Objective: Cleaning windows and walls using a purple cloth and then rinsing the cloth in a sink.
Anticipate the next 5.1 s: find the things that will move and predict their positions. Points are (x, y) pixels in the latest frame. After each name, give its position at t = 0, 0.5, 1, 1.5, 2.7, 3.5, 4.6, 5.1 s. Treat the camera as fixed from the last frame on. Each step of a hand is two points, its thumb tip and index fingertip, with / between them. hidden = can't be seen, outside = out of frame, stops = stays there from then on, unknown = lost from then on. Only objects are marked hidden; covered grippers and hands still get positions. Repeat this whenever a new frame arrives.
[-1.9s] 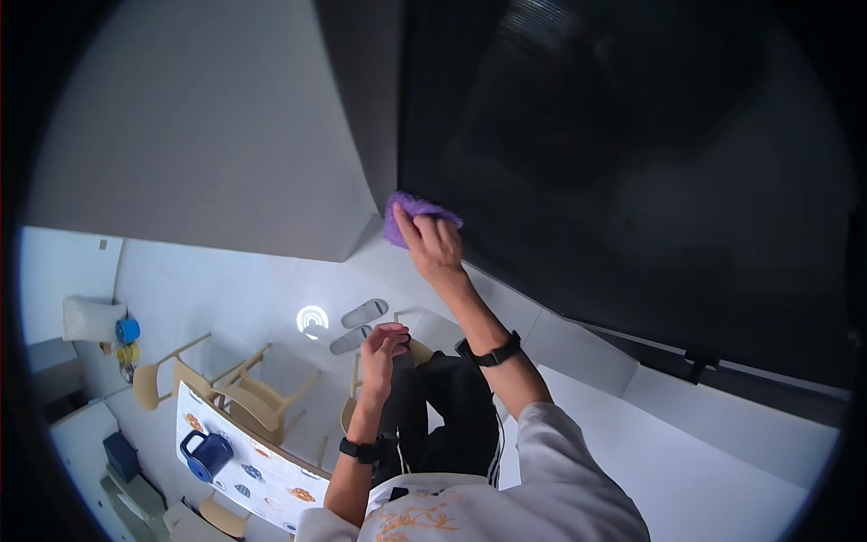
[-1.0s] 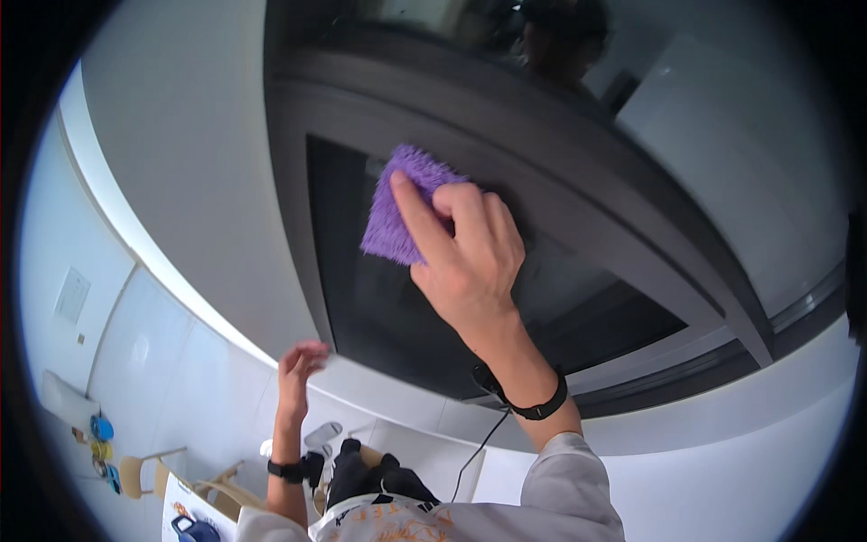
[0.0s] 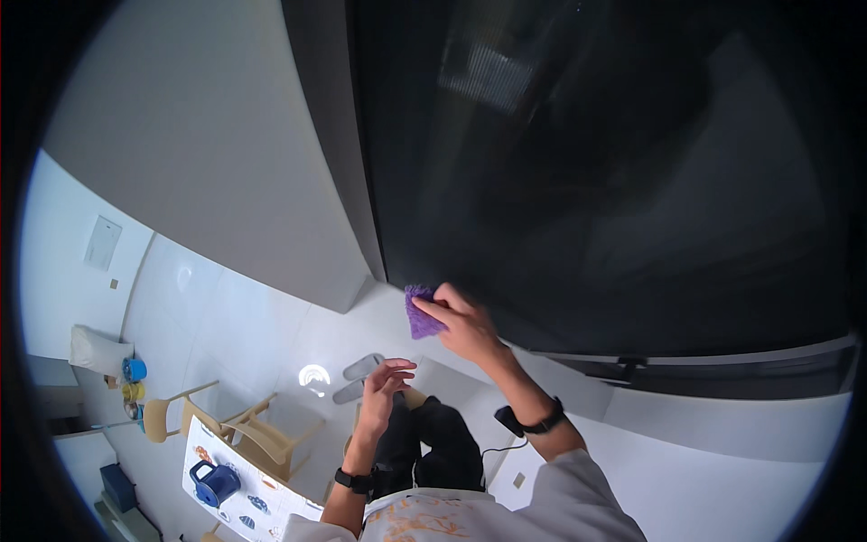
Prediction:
purple cloth: (423, 312) (545, 228) (428, 307) (422, 310) (463, 310) (589, 176) (549, 206) (743, 187)
left hand: (400, 371)/(409, 361) (419, 340)/(430, 330) (378, 387)/(384, 381) (391, 374)/(397, 370) unknown
right hand: (443, 317)/(420, 297) (535, 237)/(523, 202) (429, 313)/(425, 304) (427, 309)/(423, 302) (466, 313)/(470, 300) (557, 172)/(621, 165) (511, 200)/(586, 210) (723, 188)/(761, 208)

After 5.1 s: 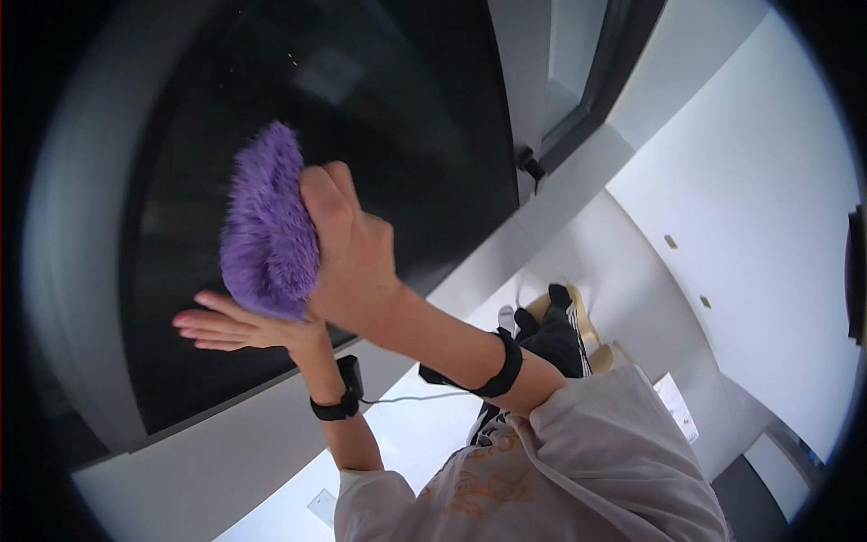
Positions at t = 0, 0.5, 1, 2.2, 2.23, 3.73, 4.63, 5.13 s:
purple cloth: (268, 228) (458, 241) (477, 243) (479, 214) (483, 216) (446, 125) (518, 184) (490, 212)
right hand: (277, 236)/(283, 184) (461, 242)/(474, 225) (479, 241)/(490, 235) (476, 216)/(493, 206) (477, 218)/(494, 208) (451, 149)/(459, 100) (532, 197)/(520, 169) (497, 206)/(499, 198)

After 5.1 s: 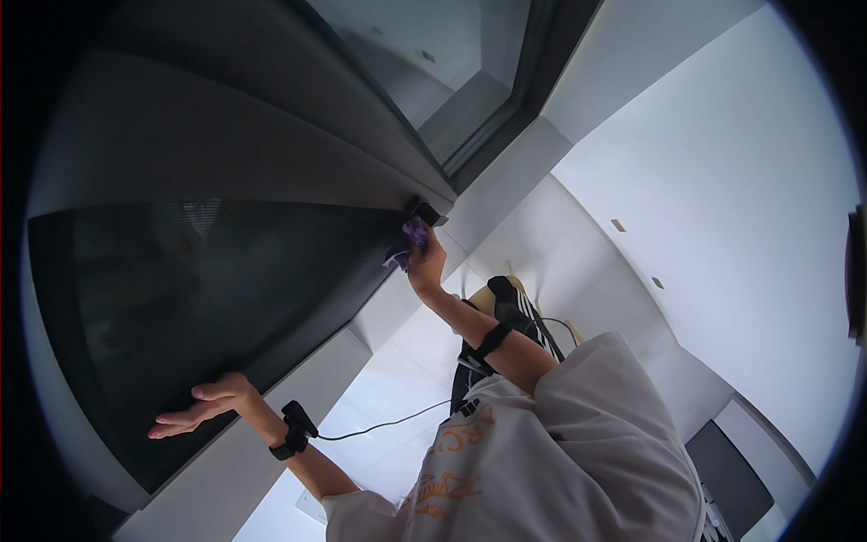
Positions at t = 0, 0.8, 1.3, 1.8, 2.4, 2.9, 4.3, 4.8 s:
purple cloth: (409, 243) (460, 258) (496, 260) (421, 237) (468, 221) (443, 203) (130, 457) (107, 423)
right hand: (416, 236)/(418, 226) (461, 250)/(462, 243) (495, 257)/(493, 247) (426, 226)/(420, 220) (474, 212)/(468, 201) (459, 204)/(440, 187) (157, 468)/(113, 469) (127, 426)/(77, 410)

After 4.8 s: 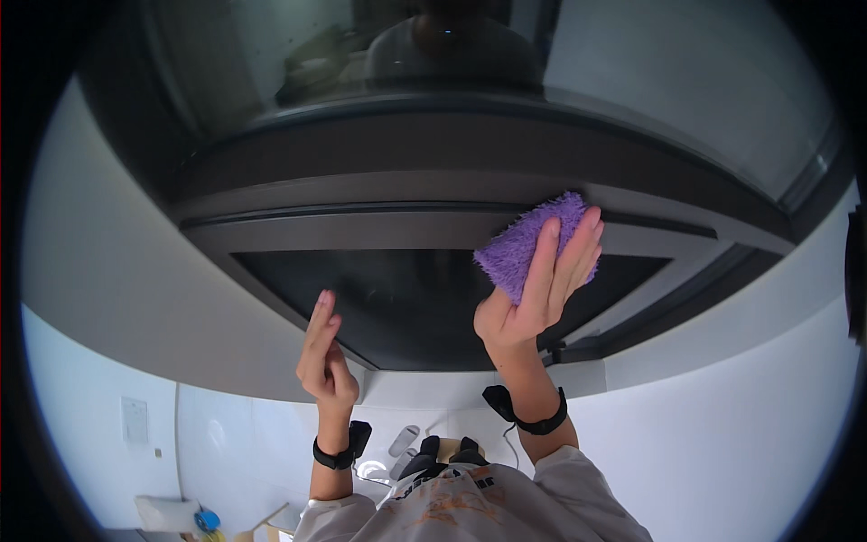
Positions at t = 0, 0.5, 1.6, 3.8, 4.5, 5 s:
purple cloth: (534, 247) (233, 246) (323, 332) (505, 373) (520, 363) (518, 359)
left hand: (324, 336)/(339, 311) (248, 346)/(232, 309) (329, 346)/(312, 333) (508, 369)/(507, 375) (522, 353)/(531, 350) (517, 351)/(526, 349)
right hand: (518, 265)/(545, 211) (219, 272)/(200, 237) (346, 364)/(324, 343) (523, 413)/(520, 407) (548, 427)/(546, 419) (545, 387)/(540, 380)

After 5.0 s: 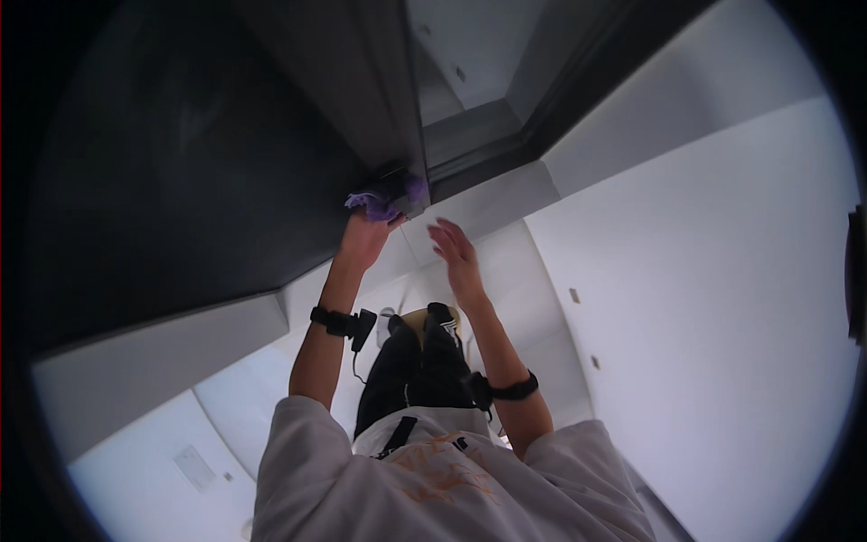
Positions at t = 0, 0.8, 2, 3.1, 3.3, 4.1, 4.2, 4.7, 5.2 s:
purple cloth: (383, 201) (369, 201) (419, 197) (512, 155) (459, 177) (391, 175) (402, 186) (352, 138) outside
left hand: (375, 190)/(393, 179) (374, 213)/(383, 204) (363, 250)/(363, 210) (367, 217)/(373, 216) (372, 215)/(377, 220) (373, 216)/(380, 225) (378, 215)/(385, 223) (382, 220)/(388, 212) (389, 220)/(394, 215)
right hand: (443, 229)/(437, 217) (395, 192)/(387, 197) (424, 210)/(427, 187) (511, 163)/(517, 151) (463, 185)/(470, 167) (394, 193)/(397, 161) (403, 195)/(408, 164) (352, 167)/(361, 116) unknown

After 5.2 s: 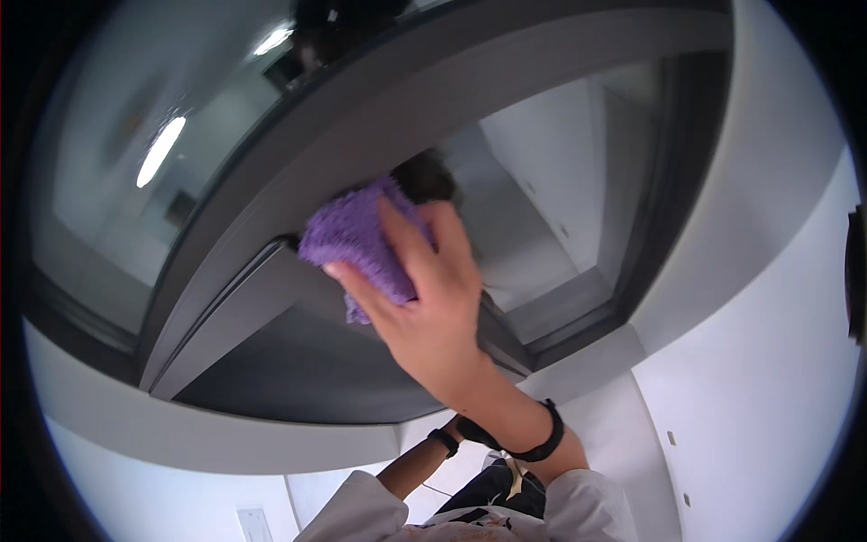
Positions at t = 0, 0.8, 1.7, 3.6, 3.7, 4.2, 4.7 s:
purple cloth: (363, 244) (687, 140) (612, 322) (585, 486) (590, 488) (589, 472) (506, 482)
left hand: (504, 388)/(509, 384) (488, 386)/(494, 394) (484, 394)/(484, 403) (485, 364)/(473, 385) (484, 364)/(473, 385) (499, 437)/(494, 440) (471, 490)/(477, 478)
right hand: (345, 274)/(376, 205) (682, 165)/(700, 129) (616, 325)/(613, 313) (589, 485)/(595, 472) (589, 486)/(595, 474) (590, 469)/(593, 459) (522, 476)/(520, 466)

